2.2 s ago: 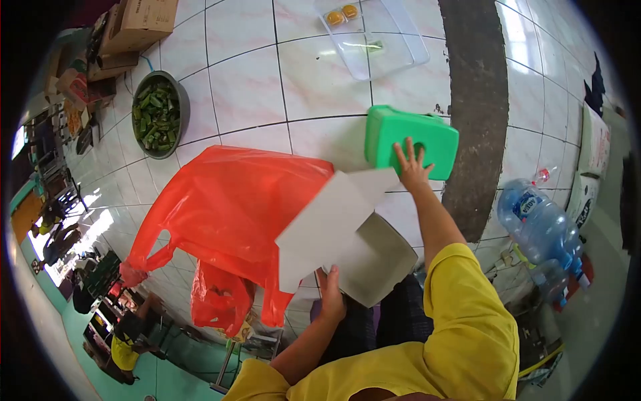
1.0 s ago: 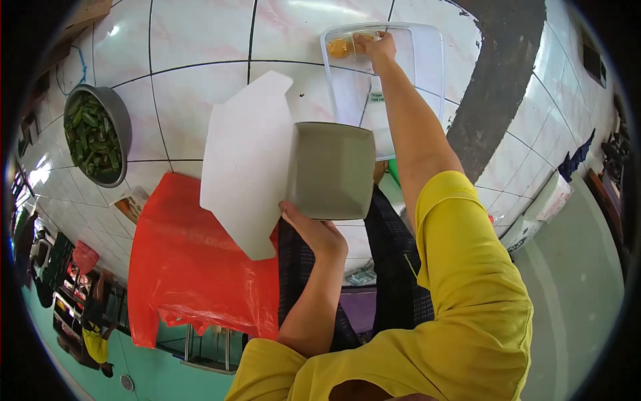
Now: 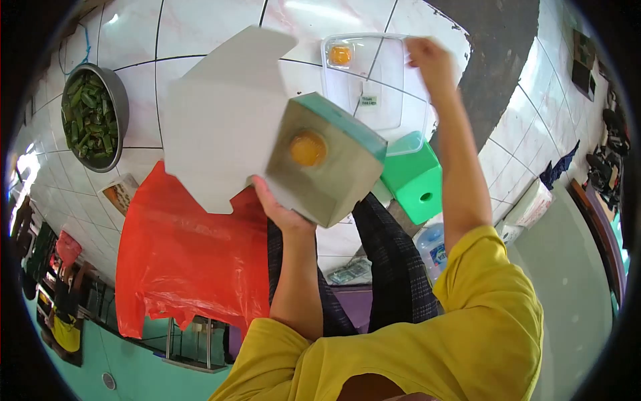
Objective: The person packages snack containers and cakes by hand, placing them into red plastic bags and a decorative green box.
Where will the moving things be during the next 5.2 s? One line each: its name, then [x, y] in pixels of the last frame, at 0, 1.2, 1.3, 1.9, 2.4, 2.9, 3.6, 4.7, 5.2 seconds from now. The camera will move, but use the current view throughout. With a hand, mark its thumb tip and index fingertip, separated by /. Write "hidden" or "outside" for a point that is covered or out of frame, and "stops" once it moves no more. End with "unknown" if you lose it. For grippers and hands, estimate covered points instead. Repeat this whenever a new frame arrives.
decorative green cardboard box: [322, 160] [219, 351] [198, 364] [87, 373] hidden [40, 252] [81, 230] [75, 213] [80, 217]
yellow pudding cup: [307, 149] [183, 340] [176, 355] [92, 369] hidden hidden hidden hidden hidden
yellow pudding cup: [340, 55] [206, 375] [191, 395] hidden hidden [46, 269] [85, 246] [79, 228] [86, 230]
green leaf-wrapped snacks: hidden hidden hidden hidden hidden hidden [67, 143] [58, 226] [73, 219]
left hand: [254, 179]/[277, 151] [180, 353]/[177, 318] [166, 364]/[162, 327] [90, 370]/[78, 344] unknown
right hand: [404, 43]/[405, 45] [225, 376]/[216, 346] [215, 389]/[190, 372] unknown

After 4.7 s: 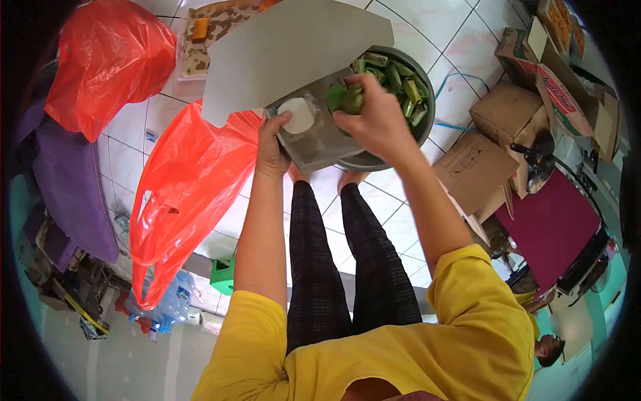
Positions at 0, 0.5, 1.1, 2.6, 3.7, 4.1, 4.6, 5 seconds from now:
decorative green cardboard box: [319, 120] [306, 136] [314, 177] [288, 140] [303, 155] [312, 167] [306, 181] [309, 191]
yellow pudding cup: [295, 115] [285, 130] [294, 180] [273, 150] [287, 156] [311, 161] [313, 172] [300, 184]
green leaf-wrapped snacks: [346, 97] [317, 102] [329, 160] [293, 119] hidden hidden hidden hidden
orange cake slice: [268, 4] [268, 4] [268, 4] hidden [218, 175] [309, 187] [307, 200] hidden
orange cake slice: [200, 29] [200, 29] [200, 29] [200, 29] [200, 29] [200, 29] [217, 36] [222, 81]
left hand: [287, 115]/[289, 101] [274, 129]/[282, 121] [283, 181]/[294, 168] [261, 154]/[268, 146] [275, 162]/[280, 147] [301, 162]/[301, 140] [304, 168]/[308, 147] unknown
right hand: [341, 117]/[353, 87] [314, 120]/[324, 95] [325, 20]/[328, 13] [243, 27]/[246, 17] [228, 163]/[228, 159] [204, 24]/[193, 21] [216, 34]/[216, 30] unknown

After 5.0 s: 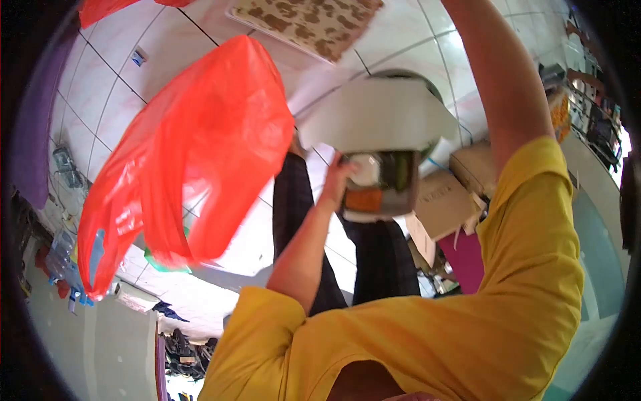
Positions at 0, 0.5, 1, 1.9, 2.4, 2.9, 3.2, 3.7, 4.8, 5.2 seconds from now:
decorative green cardboard box: [375, 195] [414, 222] outside outside outside outside outside outside outside outside
yellow pudding cup: [371, 187] [386, 213] outside hidden hidden hidden hidden hidden hidden hidden
orange cake slice: [316, 35] [409, 320] outside outside hidden hidden hidden hidden hidden hidden

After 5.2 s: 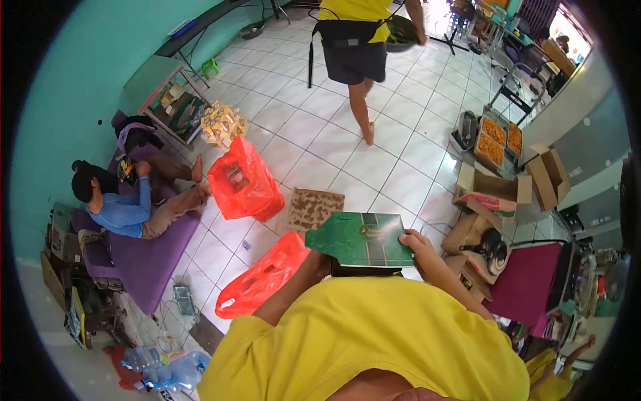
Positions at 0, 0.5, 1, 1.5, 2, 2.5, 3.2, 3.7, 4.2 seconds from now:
decorative green cardboard box: [366, 244] [421, 179] [407, 101] [377, 64] [352, 36] [342, 36] [338, 48] [334, 53] [326, 59]
orange cake slice: hidden hidden hidden [383, 71] [364, 38] [356, 37] hidden hidden hidden
left hand: [333, 227]/[348, 229] [392, 150]/[399, 151] [367, 82]/[381, 85] [366, 51]/[353, 59] [350, 24]/[327, 39] [340, 35]/[325, 36] [328, 46]/[315, 61] [316, 60]/[314, 70] [306, 66]/[308, 77]
right hand: [401, 236]/[395, 234] [443, 169]/[431, 167] [430, 96]/[418, 103] [391, 58]/[384, 65] [354, 30]/[349, 37] [339, 28]/[337, 38] [331, 37]/[330, 49] [342, 38]/[320, 41] [339, 47]/[325, 44]

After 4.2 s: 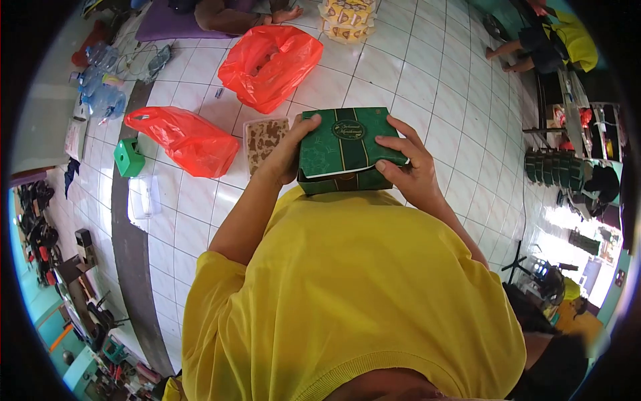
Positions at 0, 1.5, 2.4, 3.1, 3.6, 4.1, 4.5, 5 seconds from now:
decorative green cardboard box: [348, 148] [293, 5] [245, 44] [207, 142] [239, 166] [255, 137] [292, 148] [280, 153]
white tray with stained paper liner: [266, 144] [266, 144] [266, 144] [266, 144] [266, 144] [266, 144] [272, 152] [256, 158]
left hand: [317, 116]/[323, 120] [246, 29]/[261, 0] [204, 91]/[208, 55] [191, 184]/[188, 155] [236, 193]/[236, 198] [247, 152]/[254, 151] [287, 162]/[294, 167] [290, 161]/[287, 157]
right hand: [377, 169]/[380, 139] [323, 15]/[276, 13] [264, 70]/[226, 71] [247, 117]/[225, 112] [234, 142]/[229, 142] [257, 117]/[259, 115] [275, 127]/[273, 117] [258, 126]/[258, 125]

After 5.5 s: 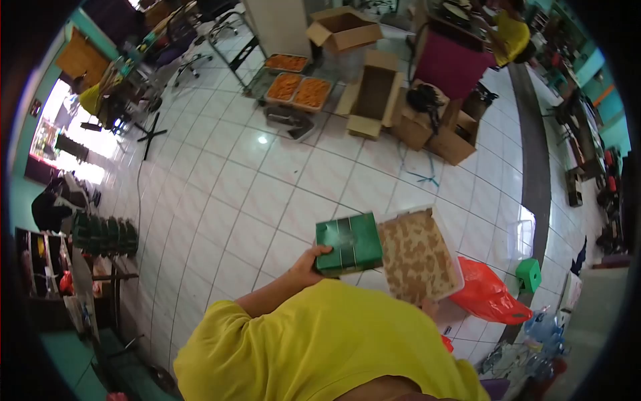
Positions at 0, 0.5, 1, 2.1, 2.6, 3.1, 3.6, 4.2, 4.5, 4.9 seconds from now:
decorative green cardboard box: [349, 245] [197, 228] [169, 179] [160, 93] [153, 92] [176, 70] [198, 53] [177, 73] [170, 72] [165, 78]
white tray with stained paper liner: [419, 255] [320, 156] [230, 103] [177, 47] [193, 24] [211, 23] [235, 11] outside hidden hidden
left hand: [327, 249]/[340, 250] [188, 242]/[198, 232] [160, 190]/[170, 185] [152, 94]/[158, 97] [144, 92]/[149, 96] [170, 68]/[172, 73] [192, 50]/[194, 55] [171, 71]/[174, 74] [163, 70]/[168, 72] [163, 73]/[170, 75]
right hand: [424, 296]/[425, 292] [356, 182]/[362, 181] [267, 116]/[270, 117] [203, 86]/[206, 87] [218, 64]/[222, 67] [233, 74]/[237, 78] [247, 45]/[250, 48] [197, 99]/[201, 105] [182, 98]/[187, 105] [158, 128]/[161, 136]

